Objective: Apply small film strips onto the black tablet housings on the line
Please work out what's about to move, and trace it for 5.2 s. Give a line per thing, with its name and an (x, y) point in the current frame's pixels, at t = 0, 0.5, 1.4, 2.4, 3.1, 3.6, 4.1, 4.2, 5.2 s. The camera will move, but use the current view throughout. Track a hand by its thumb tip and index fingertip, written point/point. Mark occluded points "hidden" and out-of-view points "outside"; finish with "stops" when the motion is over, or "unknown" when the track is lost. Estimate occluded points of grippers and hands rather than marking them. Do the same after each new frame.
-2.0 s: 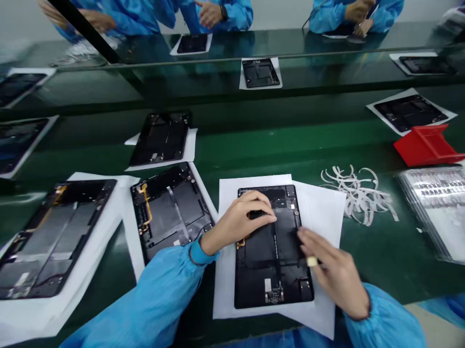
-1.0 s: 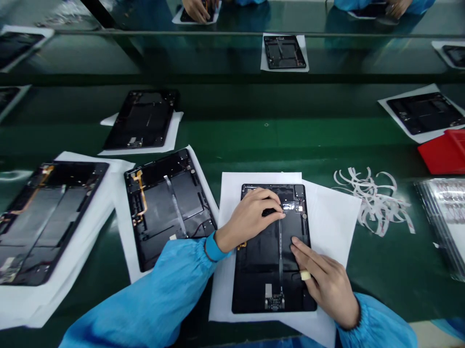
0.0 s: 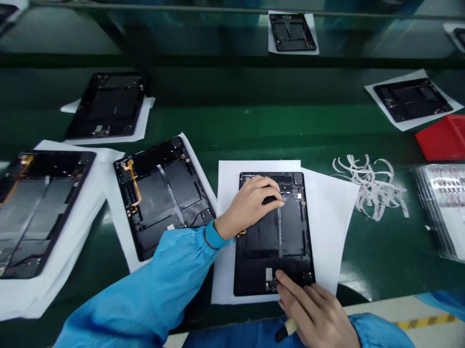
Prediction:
black tweezers with yellowish tape: (290, 327) (283, 276) (334, 212) (336, 207) (335, 208) (333, 208) (334, 208) (334, 208) (327, 204)
left hand: (282, 203)/(280, 204) (282, 202)/(280, 204) (276, 216)/(282, 204) (287, 192)/(289, 189) (294, 194)/(294, 197) (293, 196)/(297, 195) (295, 197)/(295, 199) (292, 198)/(293, 200) (288, 198)/(290, 197)
right hand: (284, 304)/(276, 291) (290, 261)/(280, 254) (344, 194)/(326, 206) (312, 201)/(315, 201) (311, 203)/(314, 203) (309, 202)/(311, 203) (312, 201)/(311, 203) (312, 201)/(311, 203) (306, 200)/(304, 201)

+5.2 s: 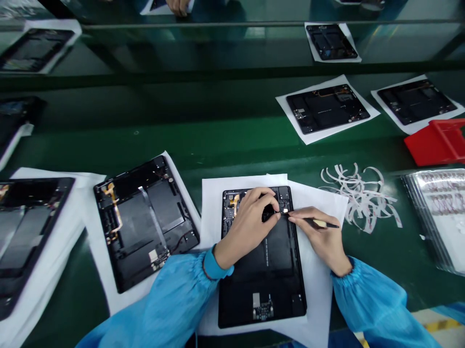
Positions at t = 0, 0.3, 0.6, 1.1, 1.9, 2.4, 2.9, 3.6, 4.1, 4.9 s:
black tablet housing with white sheet: (262, 256) (261, 256) (261, 254) (260, 257) (250, 281) (165, 194) (140, 160) (107, 116) stops
black tablet housing with white sheet: (327, 108) (327, 108) (327, 108) (327, 108) (327, 108) (327, 108) (327, 108) (281, 106) (243, 228) (260, 268)
black tweezers with yellowish tape: (314, 221) (322, 223) (333, 220) (300, 236) (314, 232) (298, 203) (294, 198) (291, 198) (316, 207) (326, 223)
left hand: (275, 214)/(277, 214) (267, 211)/(271, 205) (206, 268)/(201, 261) (213, 261)/(208, 250) (198, 218)/(206, 220) (133, 134)/(125, 125) unknown
right hand: (292, 218)/(291, 217) (300, 219)/(301, 219) (330, 212)/(314, 222) (298, 237)/(298, 233) (299, 232)/(292, 219) (290, 200)/(279, 190) (291, 197)/(282, 191) (287, 197)/(277, 194) (296, 213)/(292, 191) (317, 218)/(303, 219)

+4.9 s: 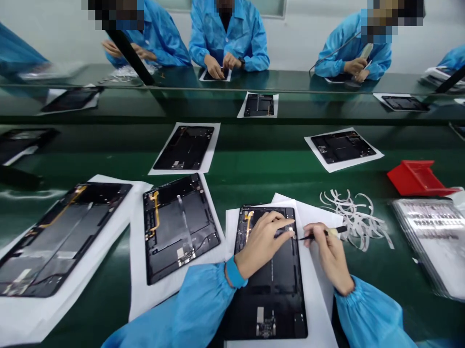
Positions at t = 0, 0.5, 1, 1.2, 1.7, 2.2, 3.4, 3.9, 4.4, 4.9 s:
black tablet housing with white sheet: (267, 274) (269, 267) (269, 267) (268, 268) (267, 268) (267, 267) (269, 266) stops
black tweezers with yellowish tape: (324, 233) (321, 238) (315, 232) (315, 234) (321, 236) (330, 230) outside (297, 284) (379, 235) (300, 289)
white film backing strip: hidden hidden hidden hidden hidden hidden (275, 299) (283, 280) (361, 224) hidden
left hand: (293, 231)/(296, 221) (283, 232)/(284, 235) (282, 233)/(284, 237) (282, 233)/(284, 236) (281, 232)/(283, 236) (276, 230)/(280, 220) (277, 323)/(290, 324) unknown
right hand: (316, 227)/(306, 230) (301, 235)/(301, 237) (295, 231)/(296, 232) (295, 232)/(296, 233) (302, 233)/(301, 235) (321, 223)/(308, 226) (306, 345)/(278, 309) (309, 277)/(288, 266) (377, 235)/(368, 222) (305, 279)/(288, 262)

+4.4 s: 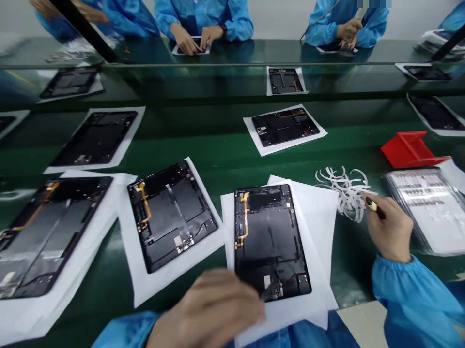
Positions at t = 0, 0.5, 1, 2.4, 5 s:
black tablet housing with white sheet: (270, 243) (269, 241) (268, 240) (266, 239) (208, 114)
black tablet housing with white sheet: (286, 127) (286, 127) (286, 127) (286, 127) (335, 9)
black tweezers with yellowish tape: (373, 206) (299, 261) (302, 263) (297, 328) (395, 32)
right hand: (371, 206)/(362, 195) (303, 252)/(287, 239) (299, 255)/(285, 240) (288, 305)/(279, 293) (393, 12)/(400, 18)

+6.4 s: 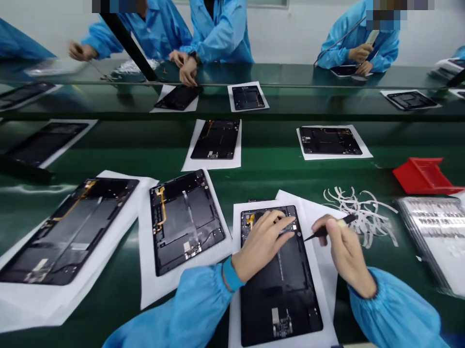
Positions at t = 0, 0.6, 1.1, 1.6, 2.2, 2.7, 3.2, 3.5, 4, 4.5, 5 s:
black tweezers with yellowish tape: (331, 227) (322, 228) (319, 228) (323, 230) (332, 221) (278, 230) (293, 282) outside (300, 264) (383, 229) (298, 239)
white film backing strip: hidden hidden hidden hidden hidden hidden (290, 300) (294, 298) (291, 274) (367, 221) hidden
left hand: (291, 233)/(295, 219) (285, 230)/(289, 234) (285, 231)/(288, 234) (285, 231)/(288, 233) (286, 230)/(289, 222) (261, 284)/(265, 289) (294, 320)/(298, 322) (293, 318)/(309, 325) unknown
right hand: (325, 218)/(311, 228) (307, 227)/(307, 229) (301, 227)/(300, 229) (306, 229)/(305, 229) (323, 216)/(312, 222) (279, 236)/(278, 237) unknown

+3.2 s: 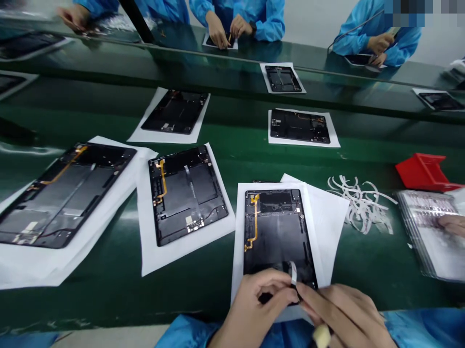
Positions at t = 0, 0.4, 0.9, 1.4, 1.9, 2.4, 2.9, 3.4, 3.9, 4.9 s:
black tweezers with yellowish tape: (298, 257) (319, 321) (302, 243) (381, 218) (305, 219) (296, 226) (290, 208) (287, 209) stops
white film backing strip: (294, 273) (298, 271) (293, 251) (367, 210) hidden hidden hidden hidden hidden hidden
left hand: (298, 289)/(300, 292) (297, 288)/(311, 294) unknown

